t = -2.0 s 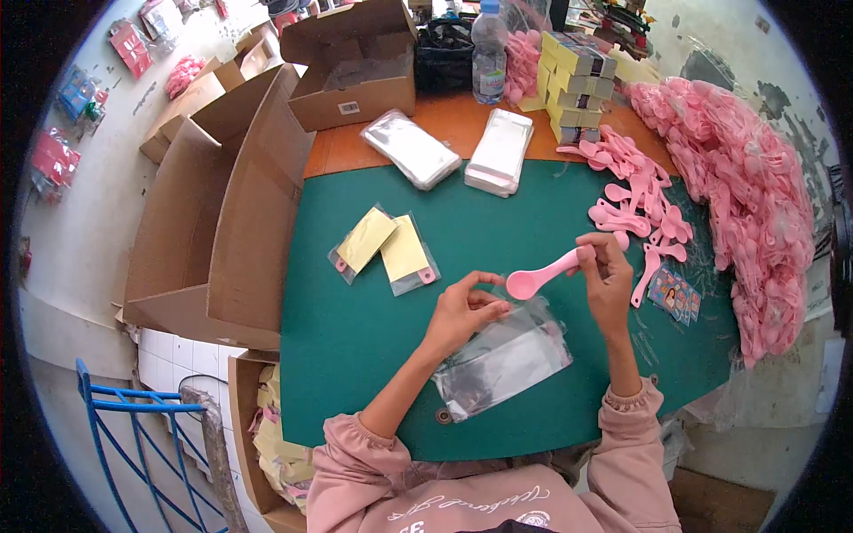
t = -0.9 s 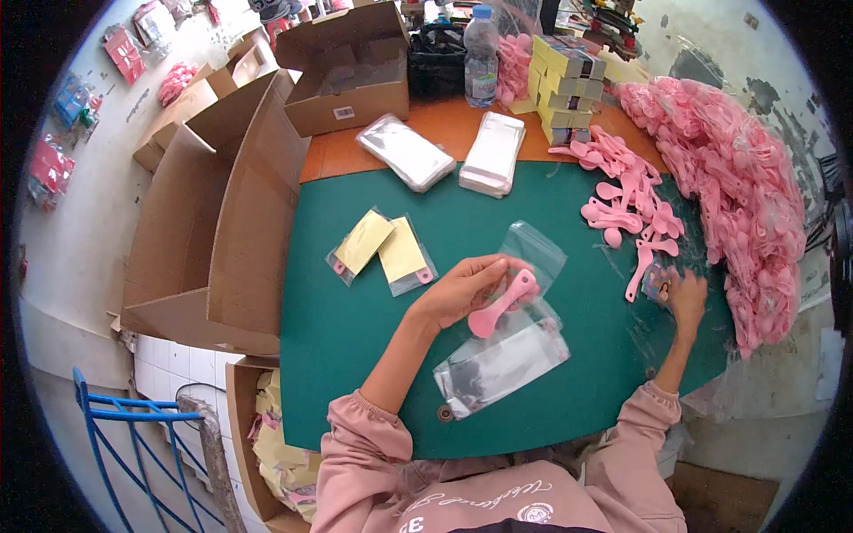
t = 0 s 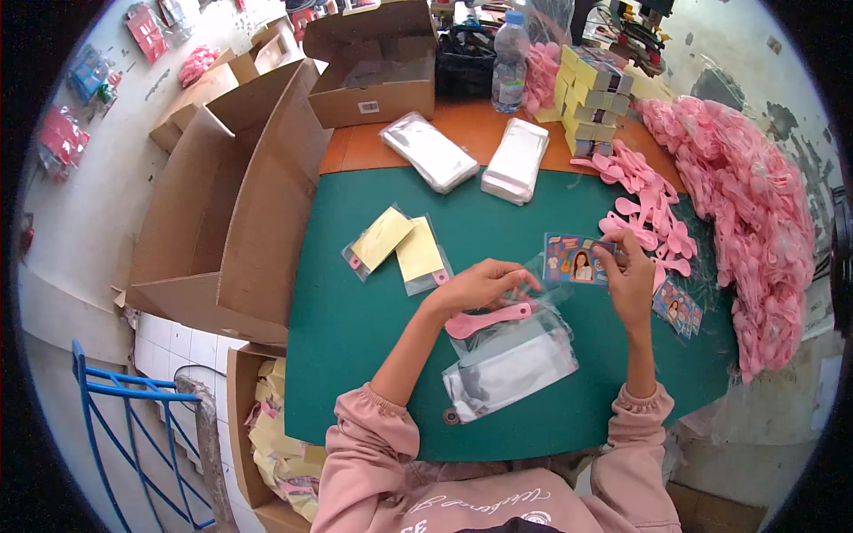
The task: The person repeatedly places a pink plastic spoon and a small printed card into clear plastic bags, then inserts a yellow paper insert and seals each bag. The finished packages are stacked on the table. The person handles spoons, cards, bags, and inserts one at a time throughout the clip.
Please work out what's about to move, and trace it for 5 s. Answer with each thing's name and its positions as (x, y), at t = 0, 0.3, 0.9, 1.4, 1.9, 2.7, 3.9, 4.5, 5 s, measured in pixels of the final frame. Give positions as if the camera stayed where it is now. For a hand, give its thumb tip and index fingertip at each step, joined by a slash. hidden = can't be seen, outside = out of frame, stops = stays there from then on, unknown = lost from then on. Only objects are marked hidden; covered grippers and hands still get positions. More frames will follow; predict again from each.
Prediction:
pink plastic spoon: (488, 318) (485, 318) (487, 324) (499, 332) (536, 293) hidden (511, 297) (527, 293) (524, 298)
clear plastic bag: (498, 309) (497, 311) (500, 316) (511, 326) (540, 289) (504, 274) (499, 270) (510, 271) (506, 269)
printed card with yellow back: (578, 261) (576, 266) (570, 295) (525, 323) (535, 287) (502, 263) (497, 261) (509, 261) (505, 264)
left hand: (526, 273)/(532, 290) (525, 274)/(530, 289) (529, 279)/(531, 291) (540, 297)/(539, 270) (507, 291)/(514, 257) (491, 314)/(477, 276) (490, 303)/(490, 272) (490, 306)/(493, 292) (496, 307)/(490, 303)
right hand: (598, 251)/(603, 242) (597, 255)/(603, 251) (583, 280)/(589, 276) (543, 309)/(554, 300) (566, 289)/(572, 288) (504, 345)/(507, 328) (636, 258)/(642, 229) (539, 306)/(540, 296) (533, 298)/(533, 300)

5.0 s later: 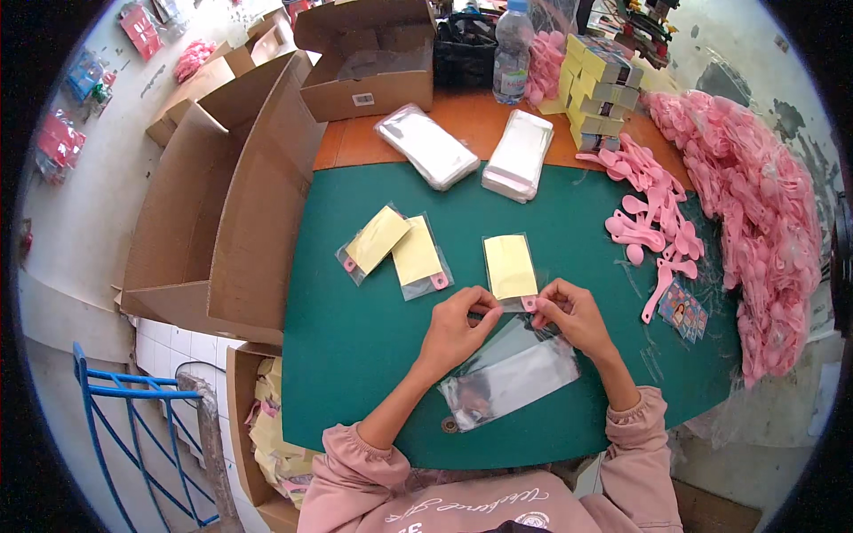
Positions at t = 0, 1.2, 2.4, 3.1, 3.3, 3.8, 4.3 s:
pink plastic spoon: (529, 302) (426, 279) stops
clear plastic bag: (510, 272) (420, 247) stops
printed card with yellow back: (509, 266) (421, 240) stops
pink plastic spoon: hidden hidden (561, 307) (542, 315) (526, 323) (489, 333) (485, 332)
clear plastic bag: hidden hidden (504, 339) (515, 328) (521, 324) (513, 308) (509, 309)
left hand: (499, 311)/(494, 306) (509, 326)/(505, 297) (522, 319)/(523, 302) (528, 321)/(535, 298) (528, 300)/(533, 293) (516, 287)/(533, 292) (517, 288)/(529, 300)
right hand: (538, 302)/(538, 303) (658, 250)/(655, 231) (576, 300)/(573, 287) (569, 302)/(565, 287) (561, 295)/(564, 282) (652, 296)/(648, 276) (684, 308)/(698, 303)

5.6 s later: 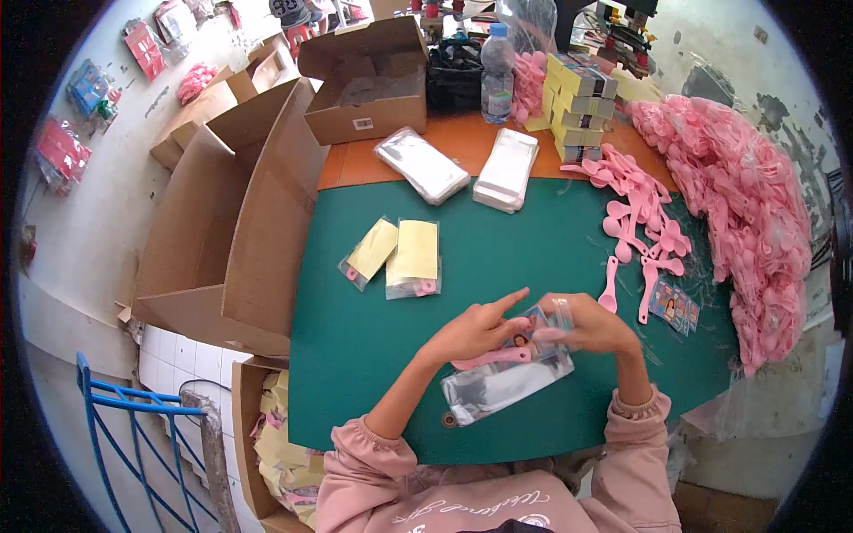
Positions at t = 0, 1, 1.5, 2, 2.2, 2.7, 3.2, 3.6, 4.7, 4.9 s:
pink plastic spoon: (490, 357) hidden hidden hidden (512, 306) (515, 306) (512, 303) (523, 303) (521, 311) (520, 311)
clear plastic bag: (508, 345) (503, 277) (500, 278) (502, 280) (500, 283) (503, 283) (501, 281) (506, 276) (504, 282) (502, 282)
printed card with yellow back: (522, 338) (501, 265) (498, 267) (499, 270) (496, 272) (500, 270) (499, 268) (506, 265) (503, 275) (502, 276)
left hand: (522, 323)/(525, 290) (484, 301)/(476, 281) (483, 316)/(472, 279) (486, 317)/(466, 273) (487, 317)/(467, 272) (491, 318)/(473, 279) (491, 314)/(482, 282) (495, 310)/(501, 297) (491, 310)/(480, 302) (488, 311)/(486, 294)
right hand: (534, 338)/(539, 316) (516, 337)/(512, 313) (496, 345)/(500, 333) (499, 352)/(506, 343) (579, 299)/(582, 295) (529, 332)/(524, 299) (667, 227)/(665, 216) (527, 317)/(528, 297) (529, 304)/(531, 295) (529, 304)/(525, 288)

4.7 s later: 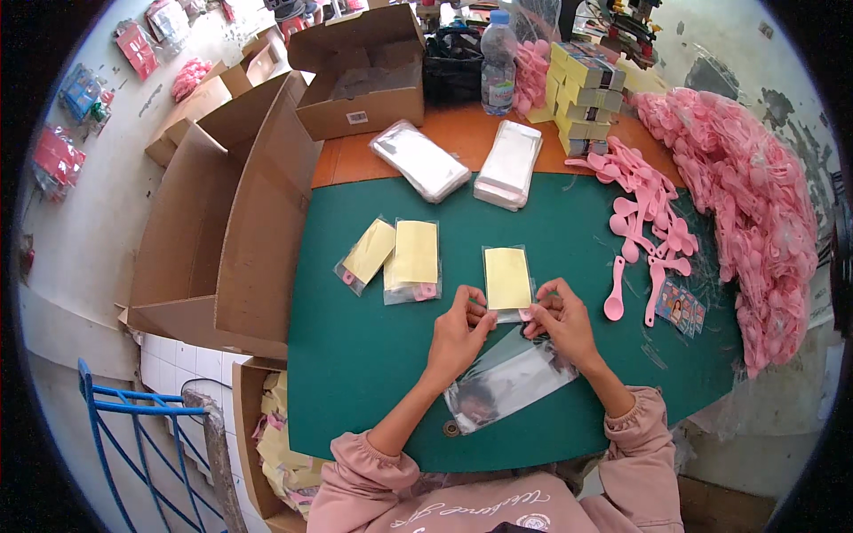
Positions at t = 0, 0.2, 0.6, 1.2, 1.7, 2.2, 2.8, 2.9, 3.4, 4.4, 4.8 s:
pink plastic spoon: (525, 314) (524, 315) (464, 294) (464, 294) (464, 294) (464, 294) (464, 294) (464, 294) (464, 294) hidden hidden
clear plastic bag: (508, 284) (506, 285) (452, 267) stops
printed card with yellow back: (507, 277) (506, 279) (451, 259) stops
pink plastic spoon: (616, 290) (616, 290) (616, 291) (609, 276) (562, 299) (537, 319) (531, 321) (532, 319) (538, 325) (513, 323) (501, 322)
clear plastic bag: hidden hidden hidden (523, 325) (517, 327) (530, 321) (528, 328) (529, 328) (530, 337) (527, 356) (522, 351)
left hand: (493, 313)/(483, 304) (490, 314)/(488, 296) (491, 320)/(495, 289) (519, 321)/(516, 312) (515, 314)/(520, 302) (520, 319)/(526, 317) (517, 322)/(519, 321) (517, 321)/(519, 321) (520, 325)/(520, 323) (495, 331)/(512, 318) (489, 330)/(506, 318)
right hand: (533, 306)/(535, 296) (534, 307)/(529, 289) (617, 270)/(626, 252) (630, 263)/(637, 260) (597, 276)/(595, 282) (560, 293)/(559, 298) (546, 314)/(546, 307) (548, 312)/(548, 306) (541, 328)/(541, 310) (696, 295)/(710, 300) (684, 306)/(697, 300)

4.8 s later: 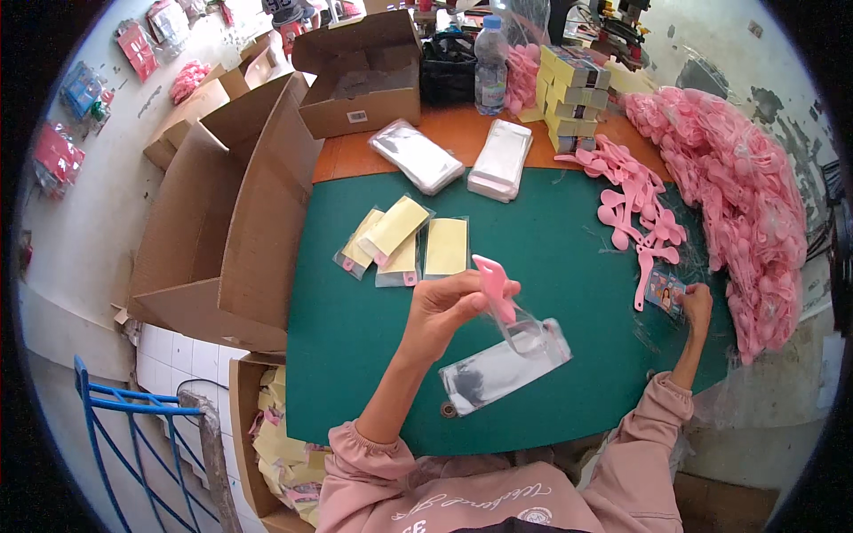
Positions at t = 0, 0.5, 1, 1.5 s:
pink plastic spoon: (494, 289) (496, 277) (512, 300) (508, 311)
clear plastic bag: (516, 324) (511, 285) (517, 280) (521, 294)
printed card with yellow back: (668, 293) (691, 271) (586, 267) (565, 280)
left hand: (483, 303)/(500, 293) (479, 278)/(495, 273) (512, 263)/(527, 264) (517, 272)/(529, 269)
right hand: (677, 297)/(689, 290) (704, 269)/(710, 266) (630, 248)/(629, 239) (600, 264)/(597, 254)

